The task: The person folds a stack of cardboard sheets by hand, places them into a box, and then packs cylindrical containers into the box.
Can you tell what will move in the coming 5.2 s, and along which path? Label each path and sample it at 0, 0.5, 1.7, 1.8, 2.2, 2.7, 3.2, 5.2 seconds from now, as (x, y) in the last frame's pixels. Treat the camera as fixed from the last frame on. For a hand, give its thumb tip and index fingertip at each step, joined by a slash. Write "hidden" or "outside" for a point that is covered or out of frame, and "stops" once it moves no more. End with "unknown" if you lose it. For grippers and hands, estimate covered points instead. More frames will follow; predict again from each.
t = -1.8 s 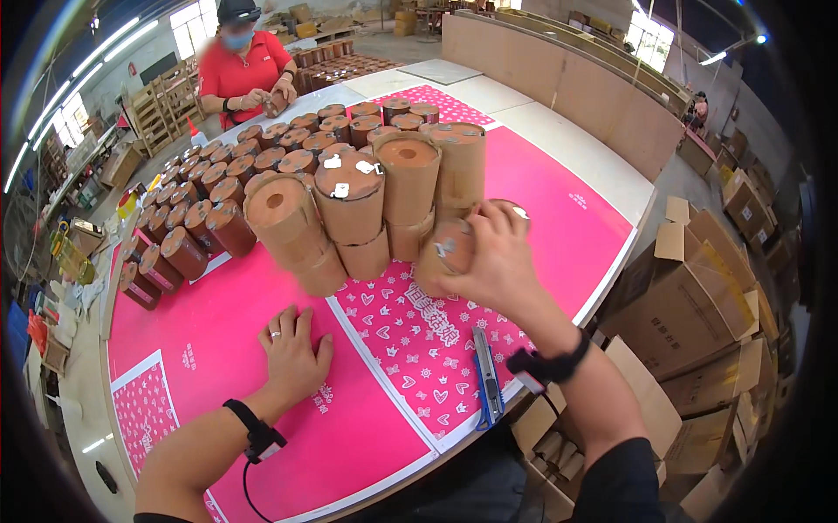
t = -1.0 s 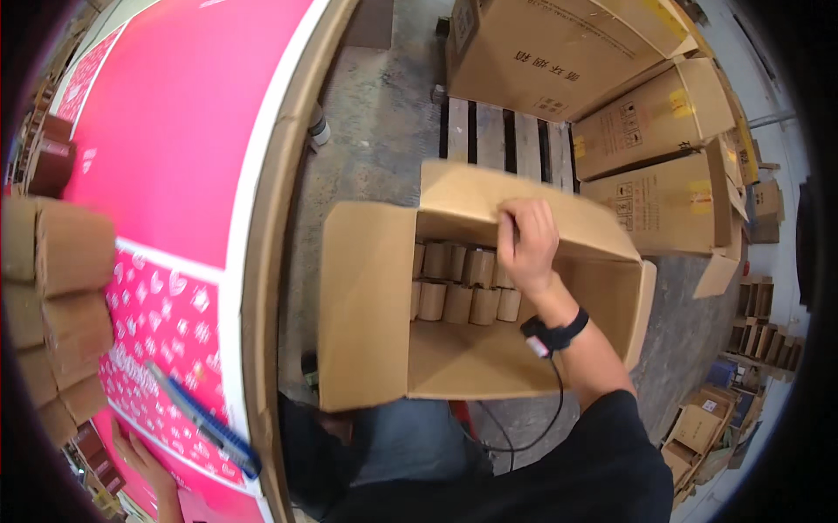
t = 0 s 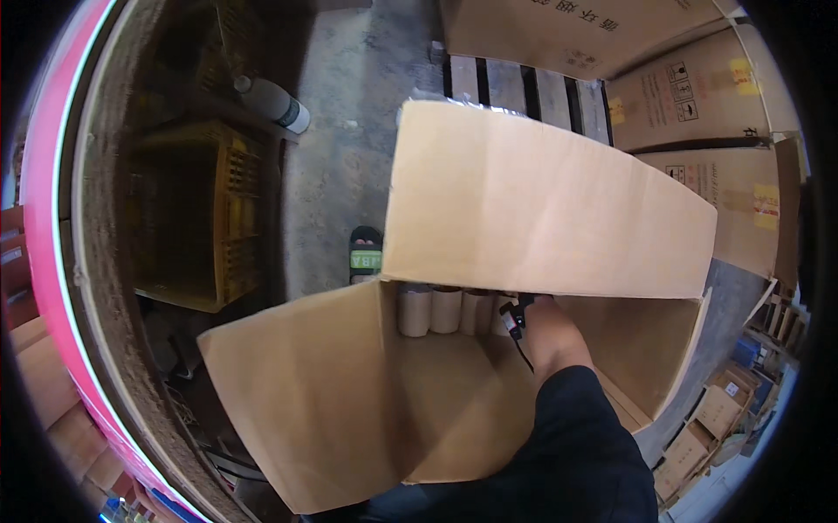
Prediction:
left hand: (155, 488)/(137, 478) (154, 492)/(139, 479) (163, 463)/(143, 457) (162, 462)/(142, 454) (166, 461)/(145, 454) (165, 462)/(143, 453) (149, 466)/(133, 454) (173, 467)/(137, 458)
right hand: (509, 277)/(519, 263) (516, 280)/(526, 266) outside unknown

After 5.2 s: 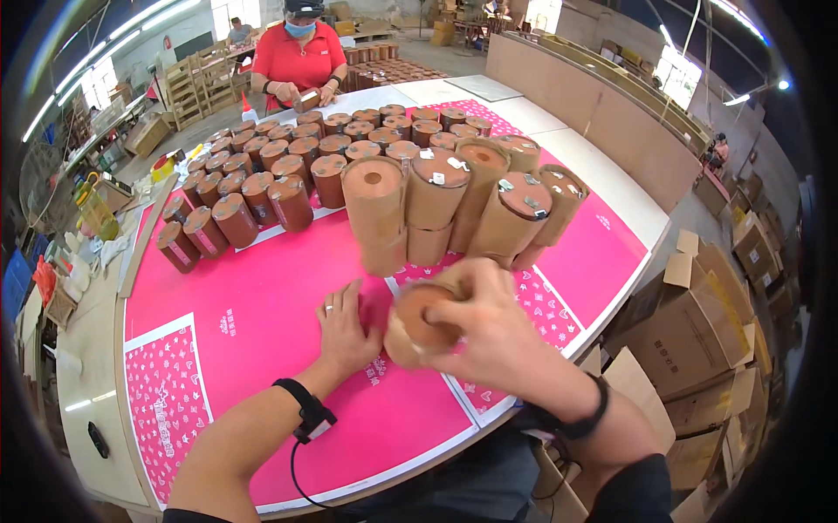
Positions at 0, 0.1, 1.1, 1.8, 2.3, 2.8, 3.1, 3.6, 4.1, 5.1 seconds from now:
paper-wrapped cylinder with center hole: (422, 324) (395, 302) hidden hidden hidden hidden hidden hidden (403, 284) (403, 284)
paper-wrapped cylinder with center hole: (463, 278) (453, 259) hidden hidden hidden hidden hidden hidden (445, 256) (445, 256)
paper-wrapped cylinder with gray ends: hidden hidden hidden hidden (482, 441) (476, 444) (481, 444) (563, 433) (604, 409) (361, 386)
paper-wrapped cylinder with dark tabs: hidden hidden hidden hidden hidden hidden hidden (590, 425) (656, 369) (420, 355)
right hand: (439, 357)/(445, 325) (393, 320)/(407, 297) (499, 428)/(495, 429) (479, 433)/(482, 432) (486, 431)/(492, 430) (479, 430)/(477, 432) (483, 439)/(487, 439) (553, 450)/(577, 421) (591, 443)/(631, 381) (409, 390)/(453, 329)

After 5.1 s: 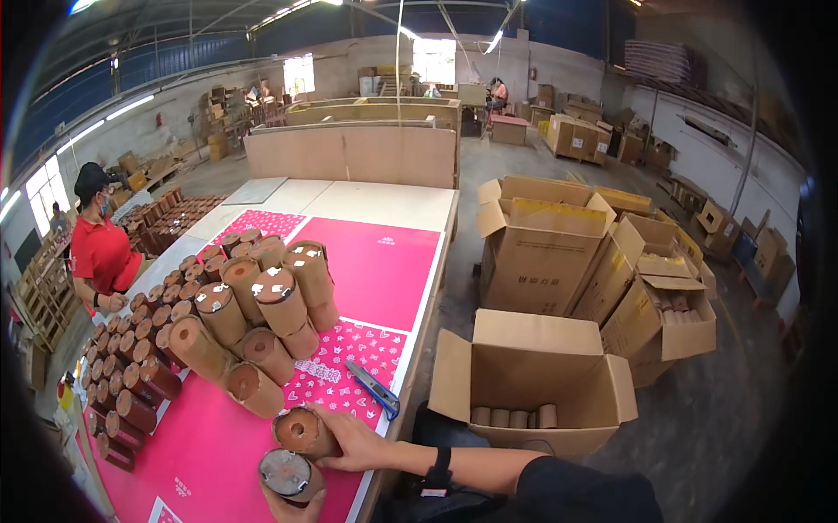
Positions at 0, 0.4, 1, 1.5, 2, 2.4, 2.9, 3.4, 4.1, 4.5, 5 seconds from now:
paper-wrapped cylinder with gray ends: (291, 479) (289, 483) (290, 483) (302, 484) (276, 489) (287, 499) (267, 495) (274, 493) (285, 502) (290, 499) (328, 474)
paper-wrapped cylinder with dark tabs: (305, 433) (322, 417) (359, 385) (314, 413) (309, 411) (310, 419) (316, 438) (317, 432) (246, 335) stops
left hand: (321, 493)/(267, 465) (318, 499)/(267, 475) (320, 500)/(271, 479) (306, 493)/(281, 476) (286, 505)/(272, 484) (311, 511)/(270, 495) (235, 504)/(282, 484) (238, 503)/(287, 485) (261, 511)/(293, 495) (274, 505)/(298, 494) (336, 484)/(304, 461)
right hand: (320, 461)/(311, 402) (320, 446)/(330, 392) (350, 420)/(373, 366) (319, 443)/(323, 391) (315, 441)/(316, 387) (349, 390)/(311, 428) (352, 414)/(332, 434) (347, 421)/(333, 430) (251, 366)/(269, 320) (310, 405)/(313, 379) (452, 421)/(450, 412)

